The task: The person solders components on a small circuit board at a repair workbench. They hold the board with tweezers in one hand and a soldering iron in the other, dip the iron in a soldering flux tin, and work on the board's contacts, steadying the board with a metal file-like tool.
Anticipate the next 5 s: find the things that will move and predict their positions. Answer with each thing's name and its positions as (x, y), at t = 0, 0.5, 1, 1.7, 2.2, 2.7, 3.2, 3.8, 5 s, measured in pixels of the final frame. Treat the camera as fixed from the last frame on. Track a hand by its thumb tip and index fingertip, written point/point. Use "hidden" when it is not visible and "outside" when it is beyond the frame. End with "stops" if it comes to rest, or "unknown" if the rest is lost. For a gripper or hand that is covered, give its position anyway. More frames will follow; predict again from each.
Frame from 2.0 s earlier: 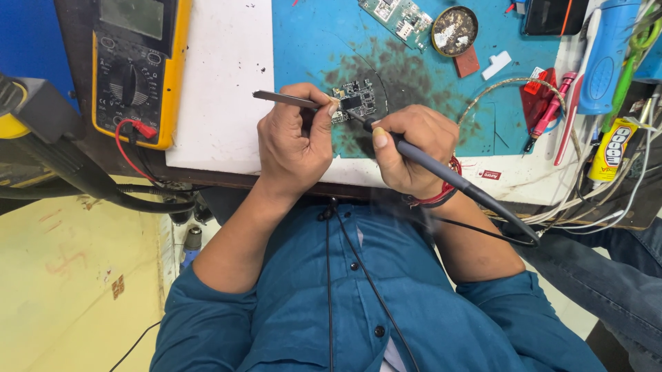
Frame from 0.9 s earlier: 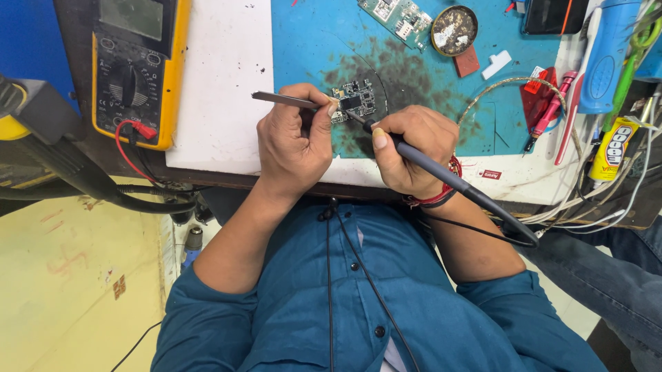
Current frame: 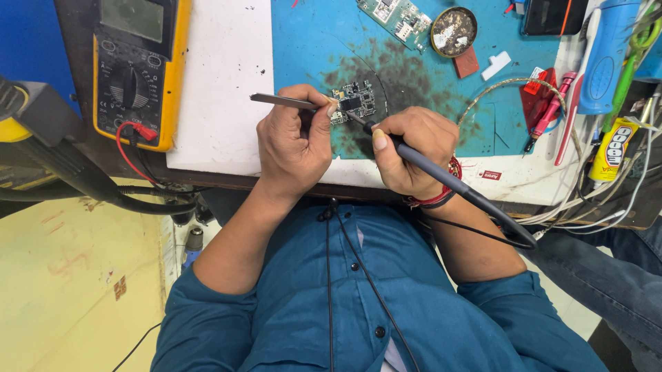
metal tweezers: (294, 102) (293, 102) (295, 103) (296, 103) (298, 105) (296, 104) (296, 104) (296, 105) (306, 112)

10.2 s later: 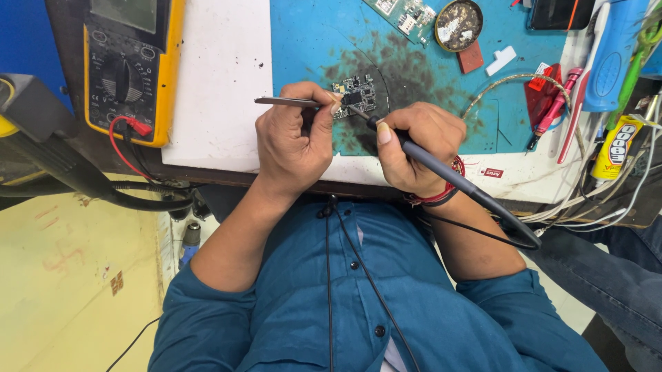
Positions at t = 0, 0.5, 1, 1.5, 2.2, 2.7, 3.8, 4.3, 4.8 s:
grey soldering iron: (418, 153) (418, 153) (419, 152) (421, 151) (423, 153) (429, 151) (360, 109) stops
metal tweezers: (297, 102) (297, 103) (297, 102) (297, 102) (297, 102) (297, 101) outside hidden hidden
small dark circuit board: (353, 97) (353, 97) (353, 96) (353, 96) (352, 97) (352, 96) (335, 87) (334, 90) (335, 94)
left hand: (335, 100)/(326, 97) (335, 100)/(327, 97) (334, 100)/(327, 97) (335, 101)/(327, 97) (335, 101)/(327, 97) (334, 100)/(324, 97) outside/(201, 5) unknown
right hand: (382, 123)/(389, 127) (381, 123)/(388, 128) (382, 123)/(389, 127) (384, 121)/(393, 127) (388, 120)/(396, 127) (396, 116)/(400, 118) (328, 111)/(344, 59) (329, 113)/(343, 63) (329, 116)/(343, 66)

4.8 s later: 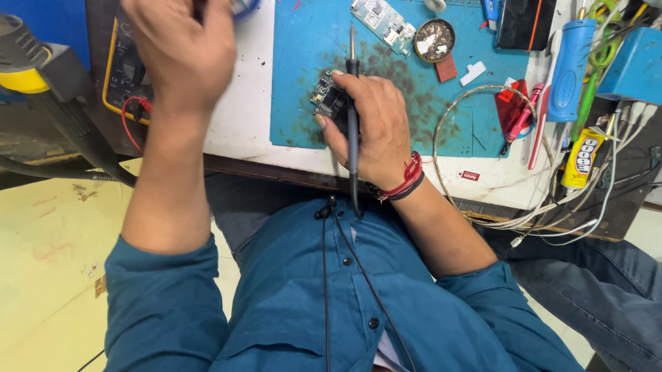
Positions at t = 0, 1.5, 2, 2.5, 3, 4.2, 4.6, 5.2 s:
grey soldering iron: (353, 116) (374, 115) (396, 120) (378, 120) (375, 123) (416, 143) (408, 144) (408, 144)
metal tweezers: hidden (174, 36) (196, 76) (202, 48) (192, 48) (290, 102) stops
round blue-rimmed tin: (238, 3) (235, 38) stops
left hand: outside/(202, 15) (226, 27)/(213, 27) (243, 56)/(230, 48) (237, 33)/(226, 31) (229, 30)/(221, 34) (327, 97)/(320, 93) stops
right hand: (324, 119)/(338, 73) (351, 112)/(377, 64) (370, 97)/(382, 74) (352, 102)/(367, 80) (349, 107)/(364, 83) (390, 119)/(388, 117) (379, 122)/(382, 122) (379, 121)/(381, 122)

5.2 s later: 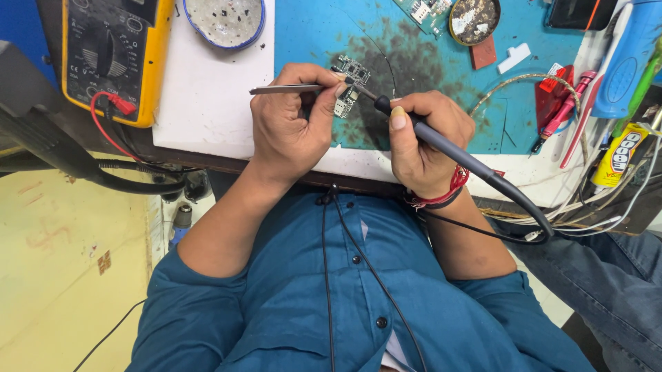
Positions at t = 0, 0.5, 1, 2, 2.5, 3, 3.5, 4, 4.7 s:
grey soldering iron: (429, 134) (425, 137) (417, 143) (415, 145) stops
right hand: (397, 108)/(399, 108) (394, 110)/(399, 109) (388, 115)/(394, 112) stops

